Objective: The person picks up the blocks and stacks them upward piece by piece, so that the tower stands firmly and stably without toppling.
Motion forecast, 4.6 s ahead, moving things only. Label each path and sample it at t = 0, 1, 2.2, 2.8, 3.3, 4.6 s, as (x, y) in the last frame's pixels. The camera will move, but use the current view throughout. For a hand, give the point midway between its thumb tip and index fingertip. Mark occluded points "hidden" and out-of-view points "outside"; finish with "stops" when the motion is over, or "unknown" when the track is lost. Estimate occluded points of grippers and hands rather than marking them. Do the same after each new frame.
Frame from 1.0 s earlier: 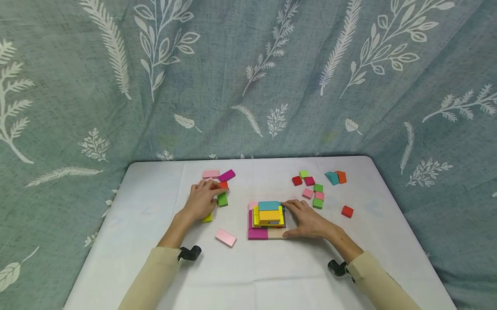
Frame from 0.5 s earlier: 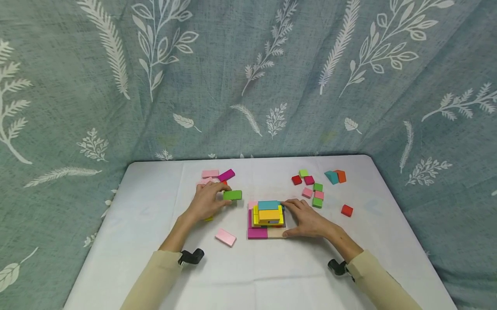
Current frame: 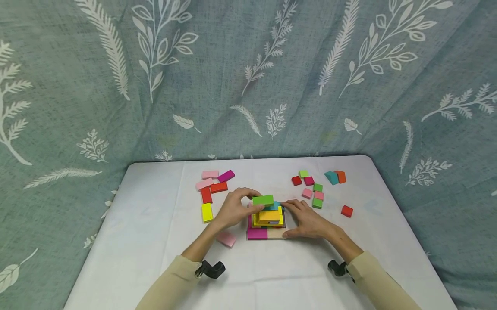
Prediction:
yellow rectangular block: (207, 213) (207, 213) (207, 213) (209, 213) (251, 211) (269, 213)
left hand: (253, 201) (259, 205) (198, 213) (203, 212) (242, 213) (260, 214)

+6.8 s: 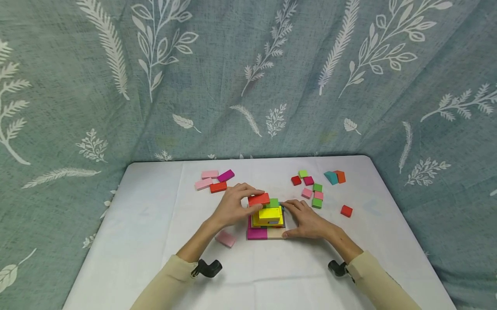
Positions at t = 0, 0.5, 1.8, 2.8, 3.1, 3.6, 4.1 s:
red rectangular block: (259, 200) (268, 201) stops
pink rectangular block: (226, 239) (226, 239) (226, 239) (253, 215) (266, 217) (270, 212) (270, 211)
left hand: (254, 200) (263, 202) (216, 232) (241, 217) (254, 217) (259, 214) (259, 213)

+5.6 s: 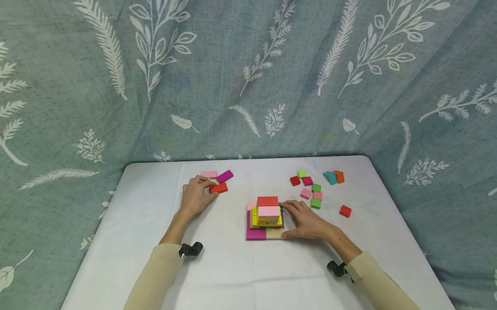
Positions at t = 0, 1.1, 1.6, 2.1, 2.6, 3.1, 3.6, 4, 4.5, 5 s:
red rectangular block: (218, 188) (268, 200) stops
magenta rectangular block: (224, 177) (224, 177) (224, 177) (224, 177) (224, 177) (225, 176) (238, 171) (264, 201) (270, 209) (271, 209)
left hand: (208, 188) (257, 201) (258, 200) (253, 192) (217, 177) (215, 175) (228, 173) (253, 203) (258, 213) (258, 213)

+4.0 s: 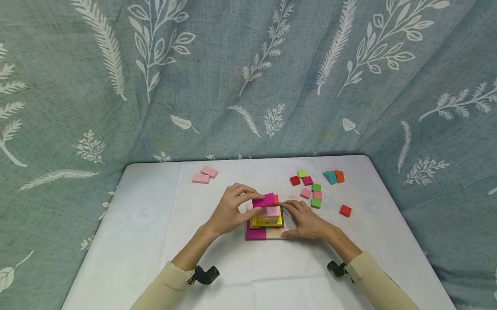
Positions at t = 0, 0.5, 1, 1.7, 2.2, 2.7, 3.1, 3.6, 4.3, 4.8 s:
magenta rectangular block: (263, 201) (269, 209) stops
small pink square block: (305, 193) (305, 193) (305, 193) (305, 193) (305, 193) (305, 193) (305, 193) (305, 194) (279, 192) (275, 196)
left hand: (253, 203) (257, 213) (258, 213) (257, 212) (244, 214) (243, 218) stops

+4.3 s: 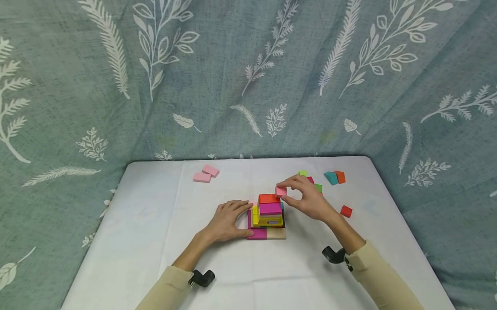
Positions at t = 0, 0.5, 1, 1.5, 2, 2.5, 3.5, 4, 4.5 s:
small green square block: (317, 203) (317, 203) (317, 203) (317, 203) (317, 203) (316, 206) (266, 194) stops
right hand: (270, 192) (265, 197) (264, 197) (290, 187) (304, 199) (304, 207) (255, 194) stops

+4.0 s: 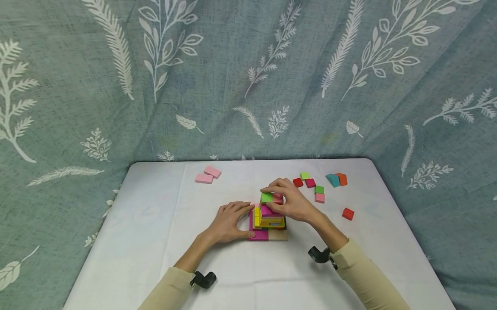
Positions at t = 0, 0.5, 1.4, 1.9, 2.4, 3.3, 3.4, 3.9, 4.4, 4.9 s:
small pink square block: (320, 198) (320, 198) (320, 198) (320, 200) (300, 192) (282, 207) stops
right hand: (255, 198) (256, 198) (305, 195) (308, 199) (289, 194) (275, 209) (274, 208) (273, 208) (283, 197) (308, 190)

